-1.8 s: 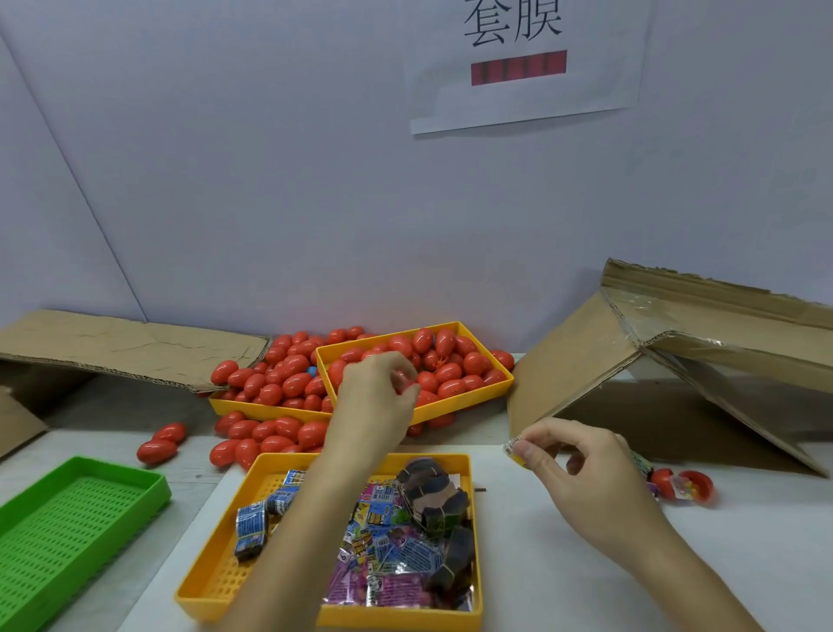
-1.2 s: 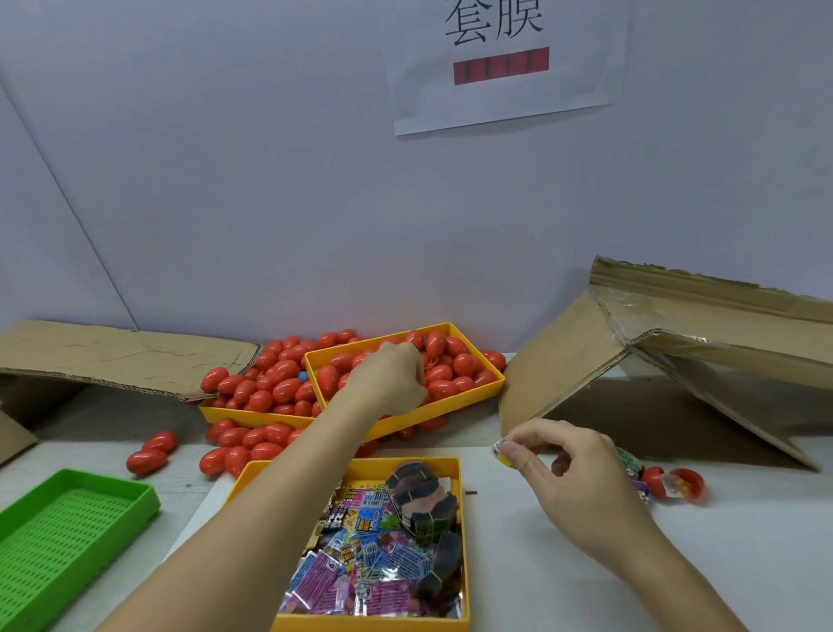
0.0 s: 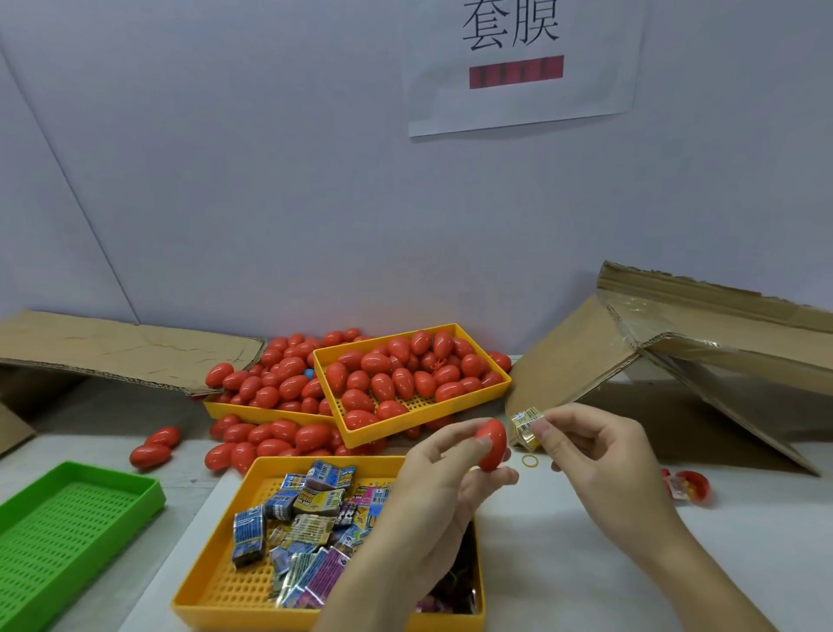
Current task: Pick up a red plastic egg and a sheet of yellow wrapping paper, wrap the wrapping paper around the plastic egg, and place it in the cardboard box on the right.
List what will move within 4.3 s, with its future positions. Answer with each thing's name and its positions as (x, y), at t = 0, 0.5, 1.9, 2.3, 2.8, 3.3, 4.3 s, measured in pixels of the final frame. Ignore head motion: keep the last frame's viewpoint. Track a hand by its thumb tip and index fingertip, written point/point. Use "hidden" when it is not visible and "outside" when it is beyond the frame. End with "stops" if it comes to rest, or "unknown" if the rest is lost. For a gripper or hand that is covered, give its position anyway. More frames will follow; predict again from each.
red plastic egg: (491, 444) (501, 453) (510, 461) (508, 460) (510, 464) (507, 457) (496, 435)
yellow printed wrapper: (527, 427) (521, 435) (519, 443) (519, 441) (518, 448) (515, 441) (505, 423)
left hand: (495, 439)/(499, 427) (500, 441)/(503, 436) (501, 444)/(516, 430) (501, 442)/(517, 430) (503, 446)/(515, 430) (498, 439)/(510, 433) (490, 426)/(498, 422)
right hand: (535, 427)/(522, 425) (529, 437)/(518, 436) (527, 444)/(512, 440) (531, 443)/(515, 437) (527, 447)/(511, 443) (531, 446)/(512, 431) (512, 441)/(520, 399)

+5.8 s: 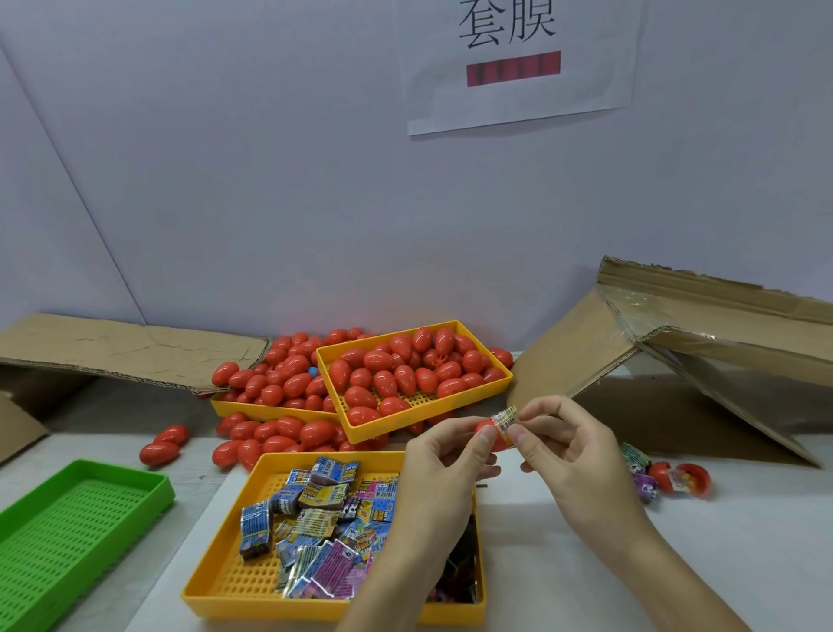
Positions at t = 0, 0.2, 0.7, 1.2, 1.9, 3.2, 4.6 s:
red plastic egg: (496, 434) (496, 434) (496, 433) (497, 434) (500, 427) (494, 443) (487, 449)
yellow printed wrapper: (505, 422) (507, 422) (507, 422) (505, 422) (505, 419) (497, 437) (489, 442)
left hand: (493, 424)/(499, 420) (493, 424)/(500, 420) (496, 425)/(501, 420) (492, 425)/(499, 421) (483, 415)/(498, 427) (507, 430)/(516, 464) (513, 439)/(499, 480)
right hand: (513, 435)/(516, 421) (511, 435)/(510, 414) (510, 434)/(504, 410) (505, 440)/(513, 403) (503, 444)/(497, 409) (492, 461)/(496, 419) (490, 481)/(494, 430)

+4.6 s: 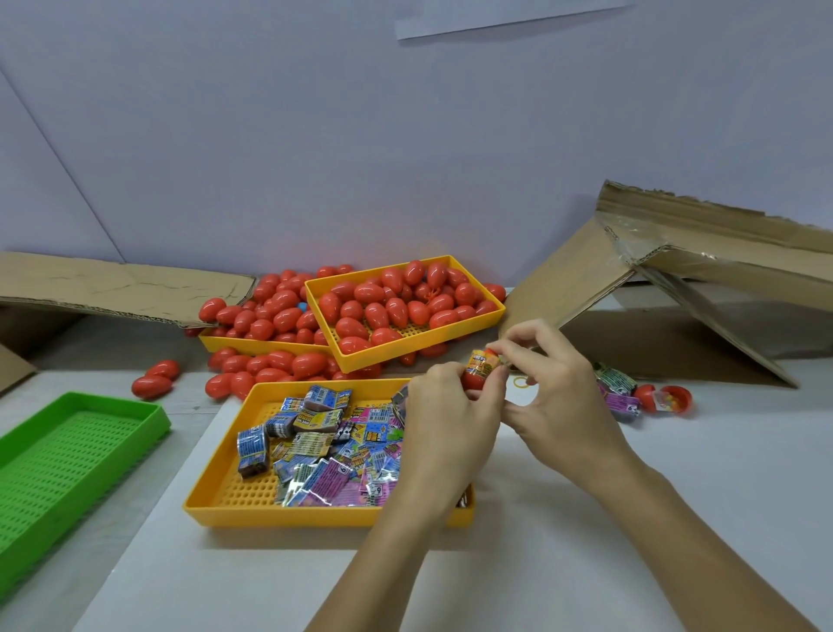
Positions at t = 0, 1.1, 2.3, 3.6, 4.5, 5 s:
red plastic egg: (479, 371) (474, 379) (494, 355) (490, 364) (504, 352) (500, 350)
yellow printed wrapper: (480, 365) (473, 379) (493, 357) (488, 365) (503, 352) (500, 349)
left hand: (505, 360)/(489, 400) (494, 373)/(474, 411) (490, 336)/(524, 364) (509, 360)/(502, 384) (488, 336)/(521, 352) (484, 340)/(503, 349)
right hand: (481, 402)/(486, 354) (477, 400)/(484, 364) (476, 381)/(482, 332) (482, 392)/(483, 344) (492, 376)/(491, 330) (481, 372)/(491, 324)

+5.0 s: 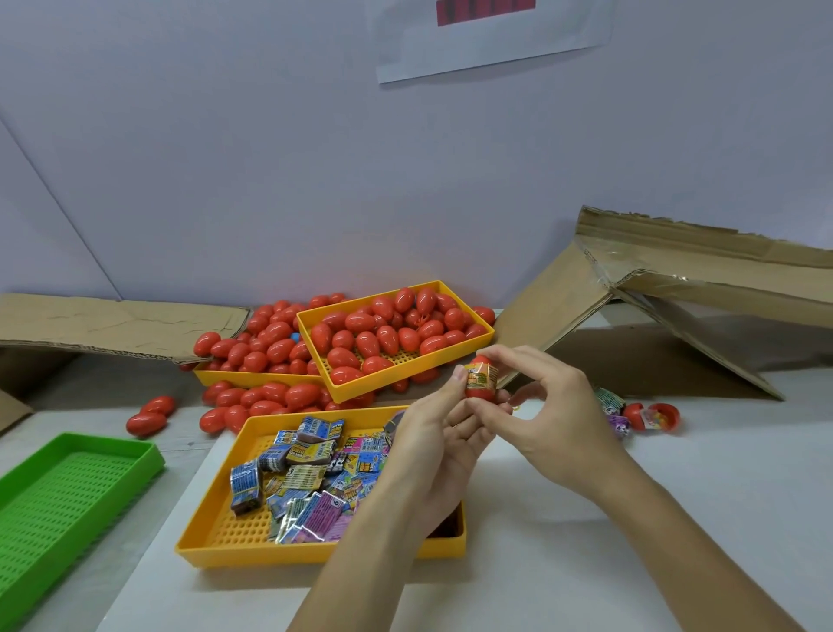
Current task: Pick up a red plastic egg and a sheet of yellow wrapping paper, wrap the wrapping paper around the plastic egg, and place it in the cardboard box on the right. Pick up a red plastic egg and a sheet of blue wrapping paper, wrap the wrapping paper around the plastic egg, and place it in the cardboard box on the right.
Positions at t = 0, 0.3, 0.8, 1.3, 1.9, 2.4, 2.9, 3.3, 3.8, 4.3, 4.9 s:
red plastic egg: (482, 379) (474, 344) (615, 238) (821, 287) hidden hidden hidden hidden hidden hidden hidden
yellow printed wrapper: (482, 378) (558, 358) (692, 322) outside hidden hidden hidden hidden hidden hidden hidden
blue printed wrapper: hidden hidden hidden hidden hidden hidden (447, 417) (458, 407) (463, 407) (362, 373) (351, 367)
red plastic egg: (376, 365) (376, 365) (376, 365) (376, 365) (376, 365) (376, 365) (376, 365) (376, 365) (376, 365) (377, 354) (378, 341)
left hand: (468, 368)/(489, 375) (474, 322)/(476, 329) (624, 214)/(597, 232) (501, 328)/(503, 357) (358, 390)/(356, 422) (380, 438)/(377, 440) (444, 402)/(463, 402) (451, 391)/(451, 400) (451, 393)/(456, 406) (351, 371)/(355, 374) (336, 370)/(337, 373)
right hand: (467, 400)/(473, 353) (497, 372)/(503, 332) (513, 394)/(505, 367) (511, 396)/(496, 381) (505, 406)/(488, 397) (503, 406)/(486, 398) (461, 400)/(444, 396) (463, 402)/(459, 401) (466, 396)/(458, 396) (400, 331)/(391, 333) (374, 321)/(383, 346)

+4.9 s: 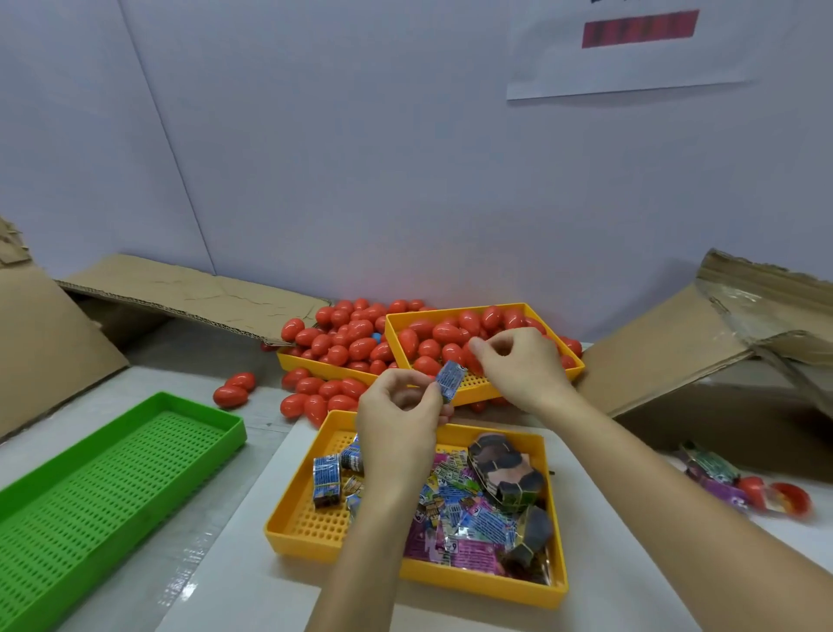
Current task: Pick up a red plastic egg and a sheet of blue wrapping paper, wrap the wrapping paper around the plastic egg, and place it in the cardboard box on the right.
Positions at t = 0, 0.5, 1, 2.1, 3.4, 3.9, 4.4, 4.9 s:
blue printed wrapper: (450, 381) (525, 420) (552, 397) (588, 435) (589, 440) (567, 444) (561, 442) (566, 447)
red plastic egg: (474, 357) (593, 409) (555, 431) (513, 433) (522, 438) (516, 438) (518, 439) (521, 444)
left hand: (434, 381)/(435, 384) (514, 418)/(544, 422) (579, 443)/(574, 408) (530, 409)/(535, 394) (555, 427)/(571, 429) (561, 428)/(567, 435) (561, 427)/(557, 447) (548, 429)/(546, 450)
right hand: (472, 336)/(475, 363) (608, 401)/(592, 389) (576, 426)/(556, 415) (589, 419)/(575, 421) (587, 422)/(578, 421) (573, 434)/(569, 427) (569, 433)/(557, 428) (585, 424)/(553, 437)

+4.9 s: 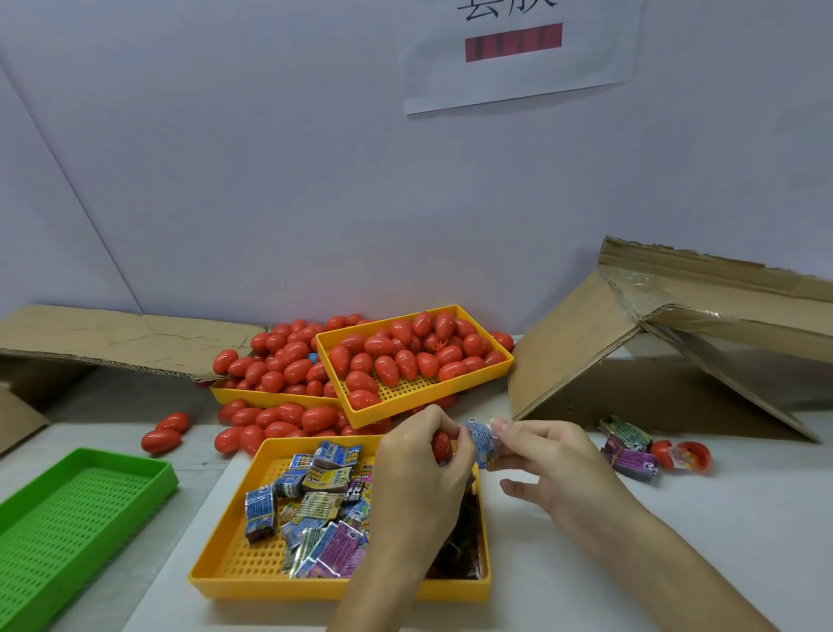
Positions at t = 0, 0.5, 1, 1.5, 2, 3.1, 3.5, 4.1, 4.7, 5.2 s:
blue printed wrapper: (480, 442) (499, 428) (509, 421) (501, 429) (504, 424) (506, 427) (502, 430) stops
red plastic egg: (440, 446) (451, 444) (465, 438) (473, 440) (475, 441) (475, 448) (473, 445) (476, 445) (481, 435) (482, 440)
left hand: (466, 427)/(462, 448) (475, 428)/(486, 427) (494, 443)/(478, 421) (507, 449)/(484, 419) (509, 452)/(485, 421) (508, 457)/(500, 418) (502, 453)/(485, 409) (511, 455)/(484, 405) (510, 451)/(487, 419) (513, 458)/(481, 419)
right hand: (491, 418)/(470, 434) (504, 414)/(494, 418) (513, 411)/(506, 414) (503, 419)/(494, 423) (504, 417)/(497, 418) (510, 418)/(497, 411) (506, 422)/(492, 418) (500, 436)/(498, 412) stops

